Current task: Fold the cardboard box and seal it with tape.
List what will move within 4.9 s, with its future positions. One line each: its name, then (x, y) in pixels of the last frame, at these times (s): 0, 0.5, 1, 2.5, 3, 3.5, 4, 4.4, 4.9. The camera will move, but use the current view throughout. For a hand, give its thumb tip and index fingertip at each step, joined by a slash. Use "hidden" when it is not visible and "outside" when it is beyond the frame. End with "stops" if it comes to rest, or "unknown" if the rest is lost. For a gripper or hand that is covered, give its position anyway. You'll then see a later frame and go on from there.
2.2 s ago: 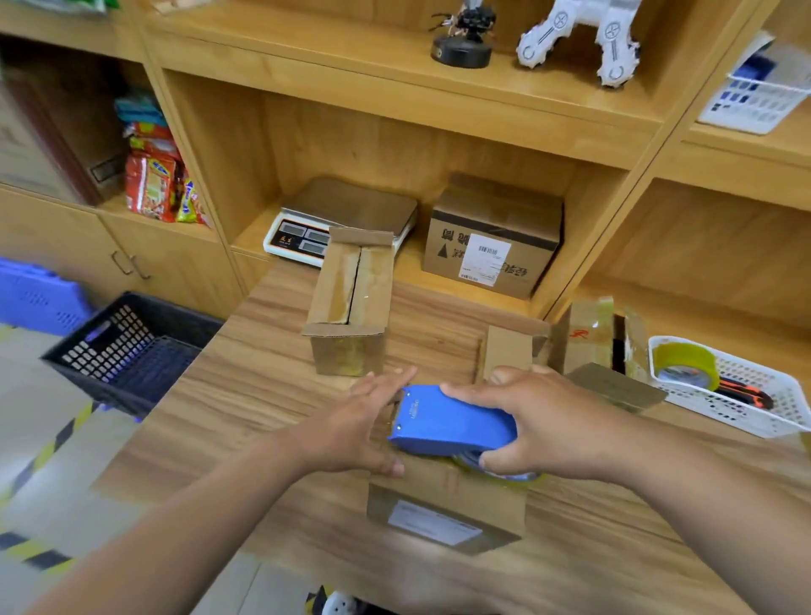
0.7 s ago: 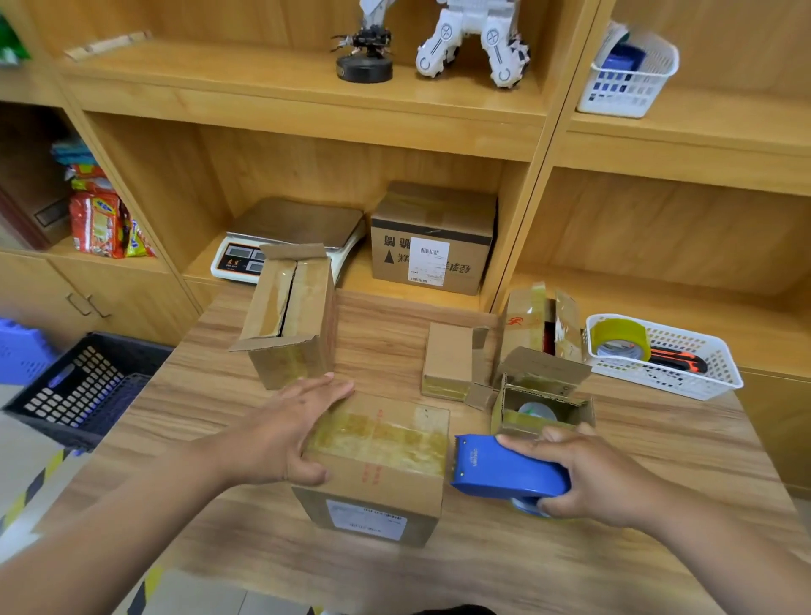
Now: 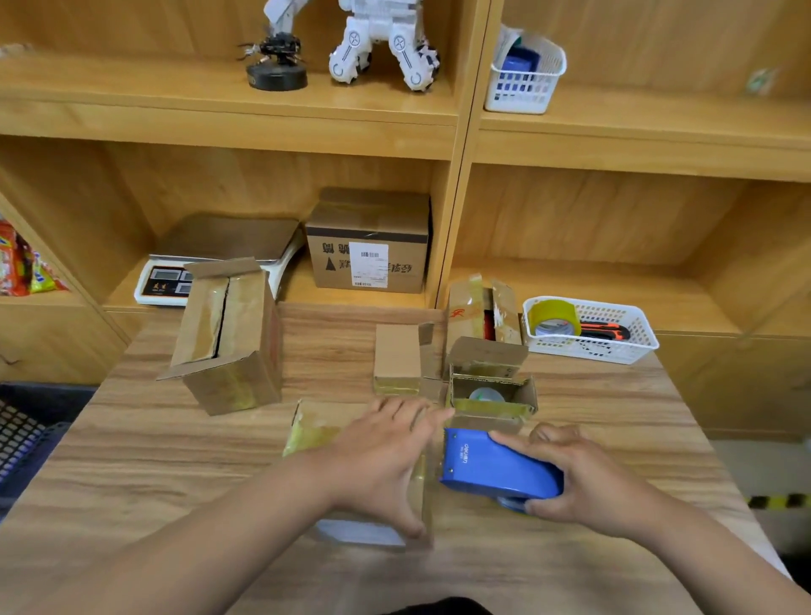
small taped cardboard box with white label: (355, 476) (391, 485) (339, 493) (350, 478) (337, 470) (354, 466) (367, 463) (375, 467) (388, 473)
blue tape dispenser: (502, 468) (441, 444) (335, 439) (506, 485) (483, 494) (549, 471) (571, 448) (574, 486) (571, 498)
left hand: (430, 531)/(456, 401) (348, 516)/(371, 380) (297, 485)/(304, 384) (297, 487)/(304, 386) (419, 534)/(452, 417) (431, 535)/(453, 411) (434, 550)/(468, 420) (424, 540)/(450, 410) (410, 535)/(424, 405)
right hand: (510, 498)/(489, 421) (456, 481)/(429, 408) (341, 467)/(319, 391) (517, 516)/(490, 446) (494, 523)/(477, 451) (565, 508)/(530, 428) (591, 492)/(546, 406) (594, 535)/(556, 451) (595, 544)/(555, 458)

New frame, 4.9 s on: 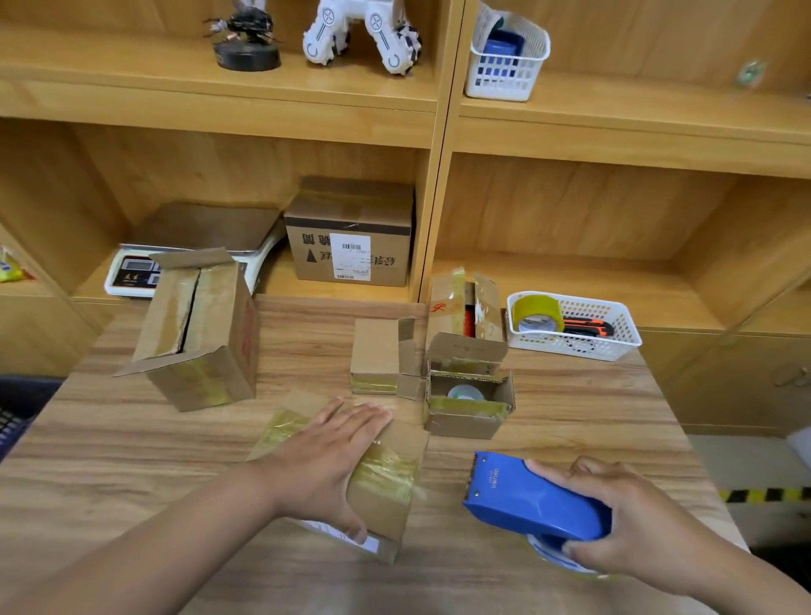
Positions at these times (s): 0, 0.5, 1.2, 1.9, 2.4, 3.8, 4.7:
small taped cardboard box with white label: (352, 476) (355, 473) (355, 473) (357, 476) (329, 462) (287, 480) (312, 470)
blue tape dispenser: (536, 505) (548, 492) (534, 509) (497, 515) (508, 512) (330, 434) (484, 486)
left hand: (373, 540)/(393, 404) (369, 544)/(390, 398) (369, 544)/(392, 399) (381, 540)/(404, 411) (407, 550)/(450, 428) (278, 486)/(278, 363) (292, 482)/(303, 372)
right hand: (559, 553)/(522, 463) (575, 553)/(538, 444) (557, 555)/(521, 462) (501, 544)/(494, 460) (517, 547)/(501, 465) (345, 468)/(310, 387) (490, 518)/(466, 439)

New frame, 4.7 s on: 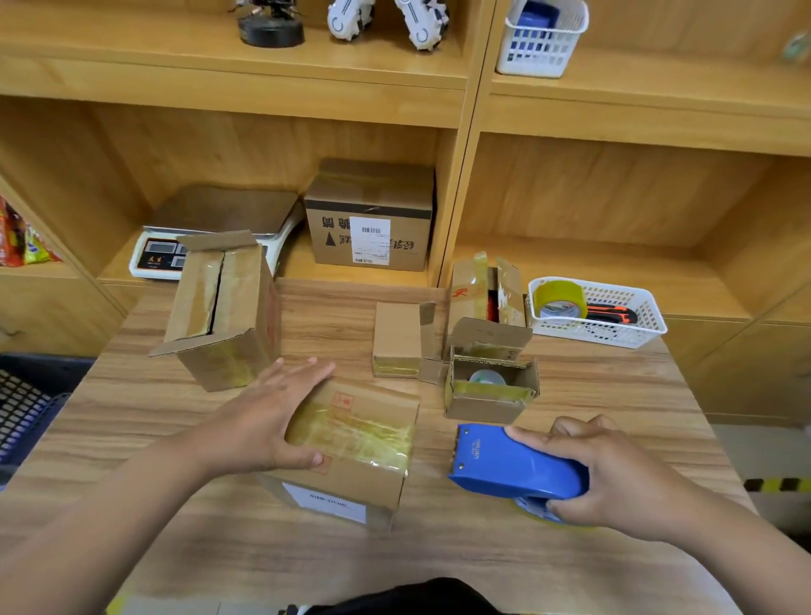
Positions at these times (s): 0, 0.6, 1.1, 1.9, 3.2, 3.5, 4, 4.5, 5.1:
small taped cardboard box with white label: (346, 450) (346, 444) (350, 453) (341, 487) (358, 466) (363, 463) (378, 464) (351, 453) (353, 456)
blue tape dispenser: (520, 469) (521, 473) (530, 457) (373, 439) (577, 485) (573, 486) (545, 494) (557, 490) (512, 490)
left hand: (327, 461)/(335, 355) (418, 525)/(444, 390) (402, 508)/(445, 384) (313, 484)/(324, 371) (307, 483)/(315, 381) (308, 485)/(316, 380) (362, 461)/(364, 378) (476, 453)/(464, 458) (466, 448)/(458, 458)
right hand: (525, 500)/(501, 424) (529, 506)/(508, 432) (540, 494)/(517, 412) (380, 480)/(351, 410) (608, 532)/(572, 434) (585, 520)/(555, 440) (550, 517)/(531, 446) (573, 506)/(547, 442) (533, 505)/(495, 440)

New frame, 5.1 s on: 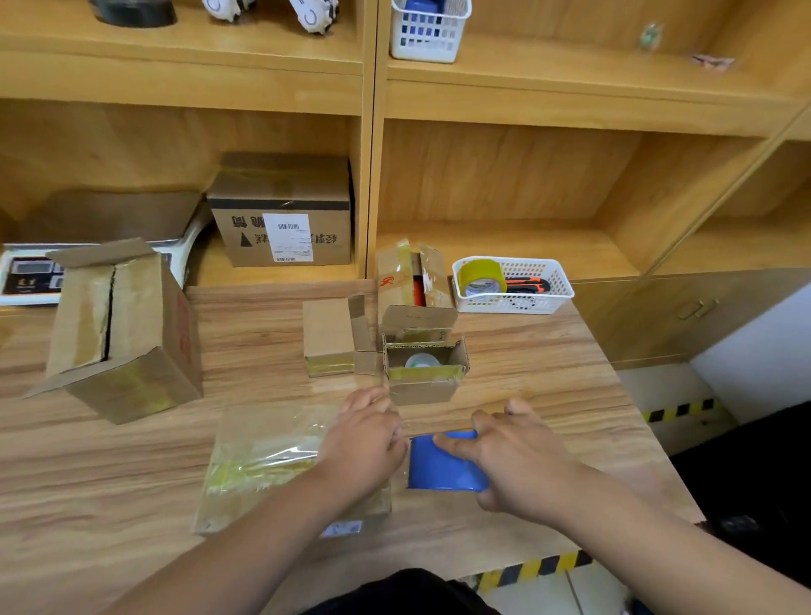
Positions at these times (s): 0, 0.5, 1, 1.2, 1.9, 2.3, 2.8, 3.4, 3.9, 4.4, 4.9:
small taped cardboard box with white label: (289, 463) (293, 471) (295, 471) (294, 470) (295, 468) (315, 473) (314, 475) (315, 473) (314, 473) (302, 476) (286, 481)
blue tape dispenser: (450, 463) (432, 464) (492, 426) (503, 436) stops
left hand: (403, 432)/(397, 444) (404, 428)/(401, 438) (401, 419)/(406, 436) (401, 423)/(404, 440) (393, 426)/(408, 417) (307, 431)/(310, 399) (258, 435)/(244, 409) (291, 452)/(255, 392) (287, 445)/(268, 397) (258, 432)/(266, 404) (245, 432)/(264, 405)
right hand: (468, 473)/(428, 419) (452, 471)/(423, 427) (509, 460)/(493, 408) (515, 469)/(488, 420) (403, 444)/(409, 466) (397, 445)/(397, 472) (402, 448)/(387, 443) (350, 462)/(381, 396) (356, 436)/(368, 401) (347, 426)/(374, 396) (317, 438)/(371, 385)

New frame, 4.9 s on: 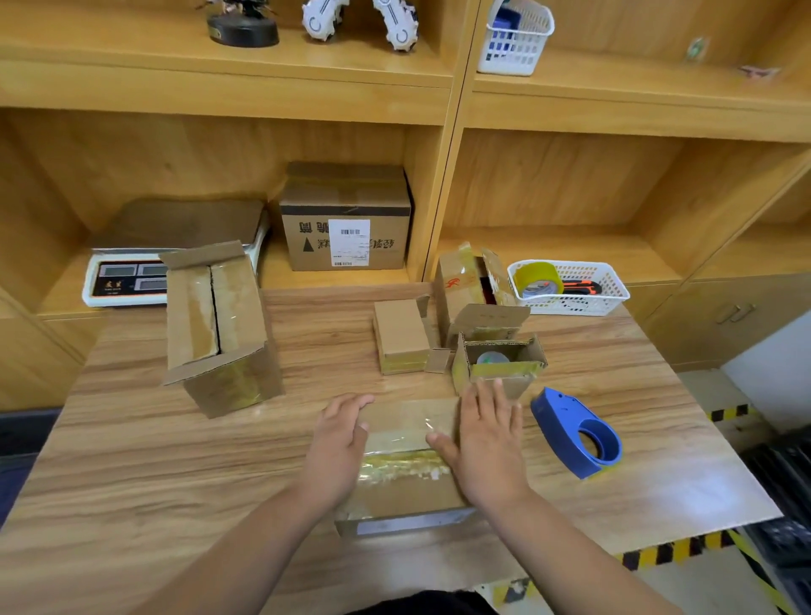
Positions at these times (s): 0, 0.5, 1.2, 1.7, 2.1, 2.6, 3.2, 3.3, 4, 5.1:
small taped cardboard box with white label: (403, 465) (424, 463) (418, 464) (403, 468) (407, 465) (408, 469) (409, 466) (417, 465) (408, 459) (321, 490)
left hand: (361, 420)/(374, 394) (364, 437)/(353, 397) (346, 424)/(357, 397) (351, 428)/(338, 397) (364, 438)/(331, 423) (338, 439)/(319, 398) (392, 425)/(375, 386) (385, 423)/(374, 386) (348, 415)/(353, 392) (258, 486)/(281, 442)
right hand: (430, 425)/(473, 376) (373, 450)/(393, 412) (364, 440)/(402, 389) (458, 440)/(499, 407) (450, 439)/(482, 432) (486, 426)/(478, 454) (439, 421)/(484, 384) (461, 424)/(492, 396) (492, 410)/(452, 423) (320, 537)/(365, 381)

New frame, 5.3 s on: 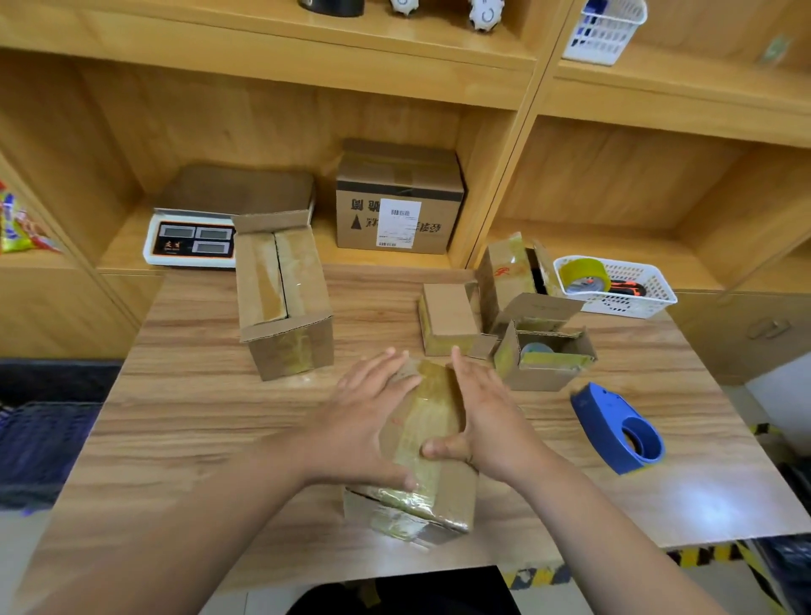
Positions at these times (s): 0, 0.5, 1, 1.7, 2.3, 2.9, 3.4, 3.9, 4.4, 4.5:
small taped cardboard box with white label: (416, 454) (416, 451) (412, 449) (411, 452) (414, 447) (420, 449) (428, 432) (438, 405) (437, 417) (433, 413)
left hand: (425, 485)/(428, 363) (436, 404)/(442, 361) (423, 354)/(434, 363) (407, 342)/(424, 332) (410, 344)/(425, 357) (409, 345)/(423, 357) (414, 324)/(400, 351) (421, 409)/(414, 370) (425, 476)/(413, 383) (423, 471)/(413, 379)
right hand: (410, 454)/(452, 340) (434, 380)/(435, 365) (404, 452)/(434, 354) (405, 377)/(434, 362) (387, 492)/(430, 371) (461, 349)/(475, 385) (481, 336)/(445, 360) (453, 431)/(466, 383) (424, 433)/(477, 341) (423, 422)/(466, 331)

